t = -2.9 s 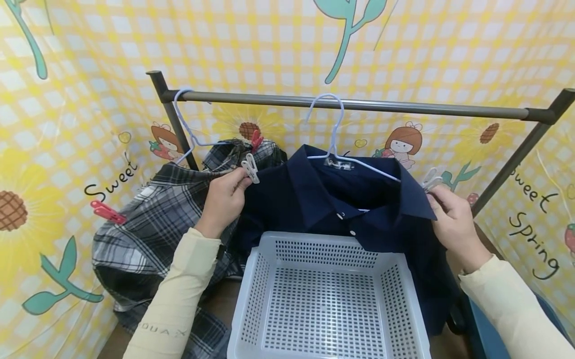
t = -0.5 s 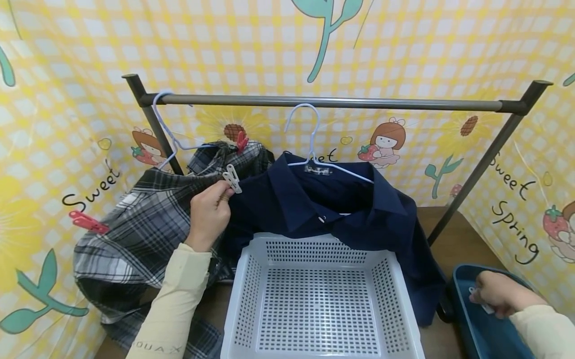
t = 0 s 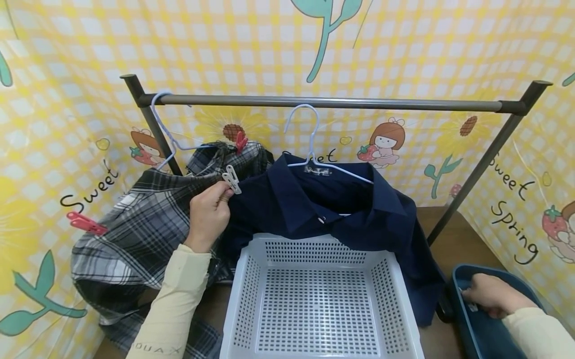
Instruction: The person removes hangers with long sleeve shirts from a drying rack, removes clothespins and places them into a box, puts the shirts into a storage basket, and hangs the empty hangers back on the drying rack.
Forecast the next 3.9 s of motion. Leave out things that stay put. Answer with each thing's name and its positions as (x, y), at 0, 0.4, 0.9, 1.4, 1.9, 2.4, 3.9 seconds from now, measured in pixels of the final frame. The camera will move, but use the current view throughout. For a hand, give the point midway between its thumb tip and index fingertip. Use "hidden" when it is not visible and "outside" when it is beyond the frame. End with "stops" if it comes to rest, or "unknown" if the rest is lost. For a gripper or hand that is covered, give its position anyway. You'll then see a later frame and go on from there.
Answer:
navy long sleeve shirt: (322, 207) (322, 208) (321, 207) (349, 195) (337, 198) (338, 200) (321, 208)
white clothespin: (231, 179) (231, 179) (231, 175) (230, 175) (231, 173) (232, 174) (380, 191)

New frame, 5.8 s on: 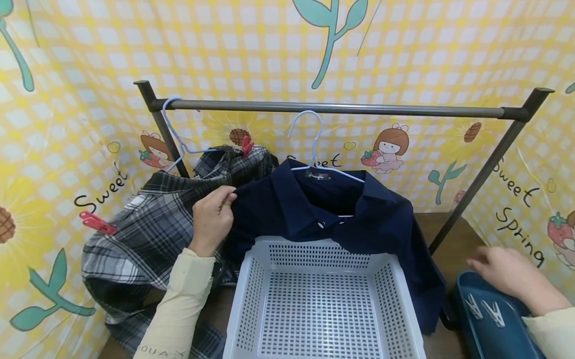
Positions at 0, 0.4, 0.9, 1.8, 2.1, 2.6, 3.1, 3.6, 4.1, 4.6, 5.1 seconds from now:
navy long sleeve shirt: (323, 211) (325, 211) (329, 214) (341, 206) (343, 207) (337, 209) (338, 217) (336, 212) (334, 210) (340, 223) (336, 224)
light blue wire hanger: (314, 167) (316, 166) (306, 165) (281, 164) (279, 165) (283, 157) (305, 169) (377, 151) (410, 148) (418, 154) (487, 132)
left hand: (227, 191) (229, 191) (250, 186) (260, 173) (259, 173) (264, 167) (278, 179) (273, 177) (272, 162) (276, 175) (267, 174)
right hand: (455, 260) (393, 198) (383, 193) (400, 188) (404, 192) (386, 185) (391, 199) (458, 196) (485, 204) (499, 208) (554, 216)

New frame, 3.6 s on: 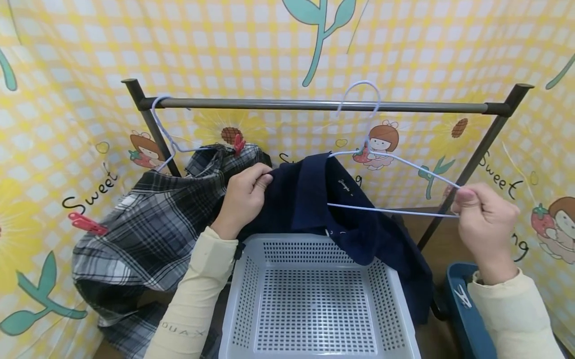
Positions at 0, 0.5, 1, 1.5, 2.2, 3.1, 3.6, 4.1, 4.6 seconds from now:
navy long sleeve shirt: (328, 209) (326, 208) (332, 220) (329, 221) (331, 221) (326, 218) (330, 231) (357, 217) (337, 215)
light blue wire hanger: (367, 151) (397, 147) (405, 153) (470, 132) (456, 150) stops
left hand: (266, 176) (265, 162) (269, 174) (260, 173) (262, 173) (263, 170) (269, 193) (283, 218) (272, 196)
right hand: (444, 192) (469, 199) (482, 203) (532, 210) unknown

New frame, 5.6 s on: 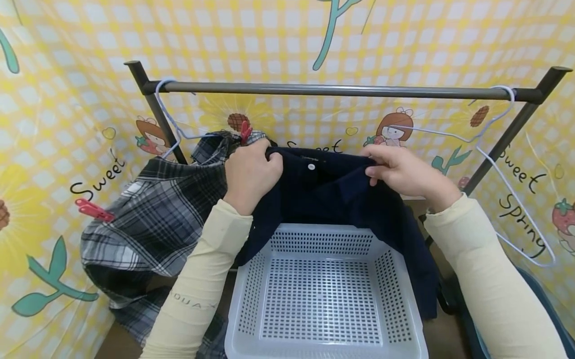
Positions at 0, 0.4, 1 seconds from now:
navy long sleeve shirt: (332, 197) (330, 191) (322, 173)
left hand: (262, 159) (273, 154) (267, 151)
right hand: (350, 162) (352, 147) (348, 143)

